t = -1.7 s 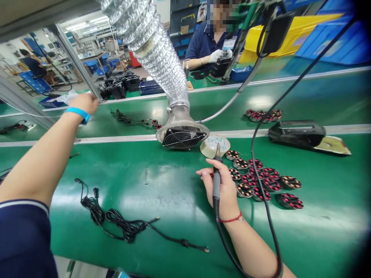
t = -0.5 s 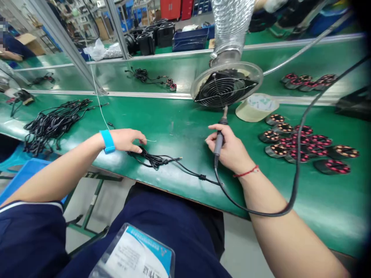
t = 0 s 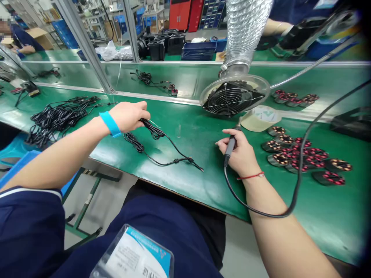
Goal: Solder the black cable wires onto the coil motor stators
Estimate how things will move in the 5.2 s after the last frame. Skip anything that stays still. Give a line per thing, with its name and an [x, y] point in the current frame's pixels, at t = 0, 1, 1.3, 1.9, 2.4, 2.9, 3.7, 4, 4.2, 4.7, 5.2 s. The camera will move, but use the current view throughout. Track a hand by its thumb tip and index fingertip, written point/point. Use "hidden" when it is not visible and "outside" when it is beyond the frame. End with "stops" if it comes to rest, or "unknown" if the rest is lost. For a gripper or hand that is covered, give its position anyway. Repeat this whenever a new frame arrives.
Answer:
soldering iron: [231, 145] [242, 145] [272, 149] [242, 149] [224, 143] [223, 144] [241, 139] [236, 140] [229, 143] [236, 141] [229, 144]
bundled black cable: [152, 128] [139, 127] [141, 128] [147, 130] [148, 127] [151, 126] [155, 125] stops
bundled black cable: [134, 143] [139, 131] [142, 129] stops
copper coil motor stator: hidden hidden hidden [225, 141] [214, 141] [212, 142] [226, 136] [220, 139] [219, 141] [223, 138] [216, 142]
thin silver solder wire: [118, 85] [150, 120] [155, 115] [158, 116] [165, 108] [171, 106] [179, 106] [175, 107] [180, 110] [185, 109] [182, 110]
left hand: [143, 125]/[145, 122] [175, 150]/[173, 152] [180, 147]/[178, 152] [186, 155]/[187, 154] [202, 141]/[204, 141] [205, 136]/[204, 140] [208, 134]/[211, 136] [209, 139]/[206, 142] [207, 137]/[206, 143] [215, 138]/[218, 140] [213, 144]/[212, 145]
right hand: [218, 144]/[220, 133] [230, 140]/[228, 130] [256, 147]/[257, 136] [235, 148]/[229, 139] [212, 148]/[215, 132] [210, 148]/[215, 134] [220, 142]/[235, 125] [217, 143]/[229, 127] [214, 146]/[223, 130] [218, 144]/[229, 127] [217, 147]/[218, 132]

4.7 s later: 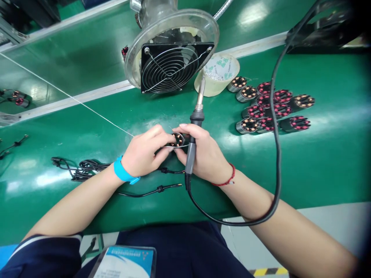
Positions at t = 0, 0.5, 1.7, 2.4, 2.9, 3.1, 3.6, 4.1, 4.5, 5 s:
soldering iron: [193, 140] [187, 146] [191, 140] [191, 137] [186, 139] [186, 139] [182, 143] [189, 139] [205, 132] [203, 137]
copper coil motor stator: [178, 140] [174, 145] [177, 141] [176, 139] [175, 141] [174, 141] [171, 145] [178, 139] [182, 137] [182, 137]
thin silver solder wire: [113, 124] [112, 123] [110, 125] [100, 129] [99, 128] [101, 126] [101, 123] [100, 127] [107, 128] [104, 128]
left hand: [168, 145]/[174, 143] [171, 150]/[173, 146] [166, 142]/[167, 145] [167, 141]/[164, 147] [161, 131]/[160, 136] [165, 139]/[163, 146] [162, 135]/[160, 142] [162, 136]/[160, 141] [169, 157]/[166, 160] [172, 149]/[164, 151]
right hand: [177, 147]/[178, 127] [176, 151]/[168, 138] [175, 147]/[175, 129] [173, 145]/[177, 124] [174, 148]/[172, 126] [173, 148]/[172, 125] [172, 150]/[167, 132] [181, 146]/[175, 125] [194, 141]/[190, 119] [181, 141]/[190, 117]

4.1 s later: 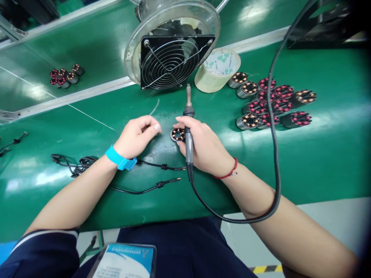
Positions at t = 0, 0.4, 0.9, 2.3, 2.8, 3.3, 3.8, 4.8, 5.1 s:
soldering iron: [189, 135] [205, 127] [204, 131] [209, 123] [226, 130] [230, 141] stops
bundled black cable: [88, 161] [92, 161] [91, 159] [89, 161] [92, 160] stops
thin silver solder wire: [100, 122] [107, 124] [103, 122] [100, 119] [104, 120] [108, 123] [111, 125] stops
left hand: [162, 131]/[160, 137] [169, 153]/[166, 156] [172, 144]/[164, 146] [169, 137]/[168, 141] [167, 136]/[166, 139] stops
right hand: [181, 142]/[175, 121] [194, 137]/[190, 114] [181, 136]/[190, 112] [186, 136]/[193, 111] [202, 130]/[200, 117] [210, 135]/[210, 135] [209, 136]/[209, 135] [208, 136]/[207, 135] [208, 136]/[206, 134]

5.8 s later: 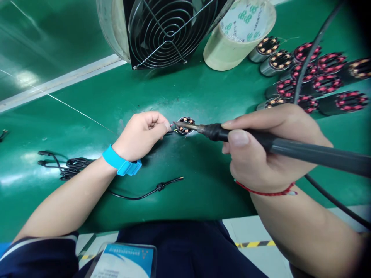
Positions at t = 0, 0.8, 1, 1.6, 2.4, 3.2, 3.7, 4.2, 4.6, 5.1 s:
soldering iron: [255, 139] [257, 138] [256, 140] [223, 132] [206, 124] [202, 125] [216, 125] [264, 147] [262, 148] [243, 132]
bundled black cable: [78, 163] [77, 163] [77, 163] [75, 164] [67, 169] [72, 168] [75, 167] [78, 165] stops
thin silver solder wire: [94, 121] [95, 121] [95, 121] [95, 123] [93, 109] [100, 109] [102, 112] [107, 112] stops
right hand: [225, 131]/[219, 129] [224, 132]/[221, 126] [225, 134]/[222, 132] [196, 126]/[190, 103] [178, 133]/[181, 104] [183, 132]/[178, 107] [193, 124]/[187, 101] [225, 137]/[222, 139] [223, 139]/[220, 140] [208, 130]/[209, 109]

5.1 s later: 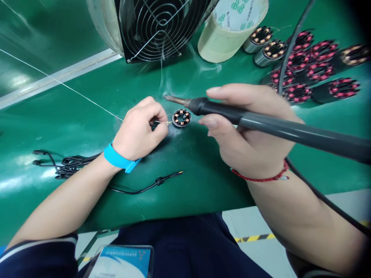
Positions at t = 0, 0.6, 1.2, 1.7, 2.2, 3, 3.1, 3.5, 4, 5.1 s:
soldering iron: [238, 117] [191, 120] [197, 117] [200, 116] [197, 120] [258, 125] [271, 130] [260, 134] [262, 133] [266, 120]
bundled black cable: [74, 161] [70, 163] [65, 169] [64, 168] [68, 165] [76, 161] [77, 161] stops
thin silver solder wire: [103, 108] [99, 108] [88, 109] [92, 102] [98, 105] [107, 110] [108, 111] [110, 114] stops
right hand: [204, 119]/[203, 96] [177, 122]/[166, 103] [178, 124]/[172, 99] [179, 125]/[174, 99] [176, 126]/[170, 108] [219, 118]/[215, 117] [230, 120]/[226, 125] [226, 123]/[224, 129] [228, 123]/[223, 125] [225, 121]/[225, 107]

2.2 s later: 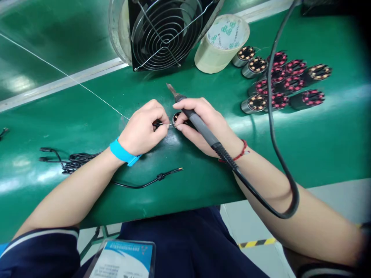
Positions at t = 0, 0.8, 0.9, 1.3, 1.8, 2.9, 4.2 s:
soldering iron: [196, 120] [244, 123] [254, 126] [246, 129] [248, 129] [251, 119] [250, 128]
bundled black cable: [81, 158] [89, 154] [90, 154] [90, 154] [90, 153] [92, 152] [95, 151]
thin silver solder wire: [109, 105] [117, 110] [117, 111] [120, 113] stops
right hand: [178, 126]/[173, 109] [214, 117]/[211, 116] [223, 119]/[220, 123] [220, 121]/[219, 127] [221, 122]/[217, 124] [219, 121]/[219, 109] [227, 118]/[221, 128]

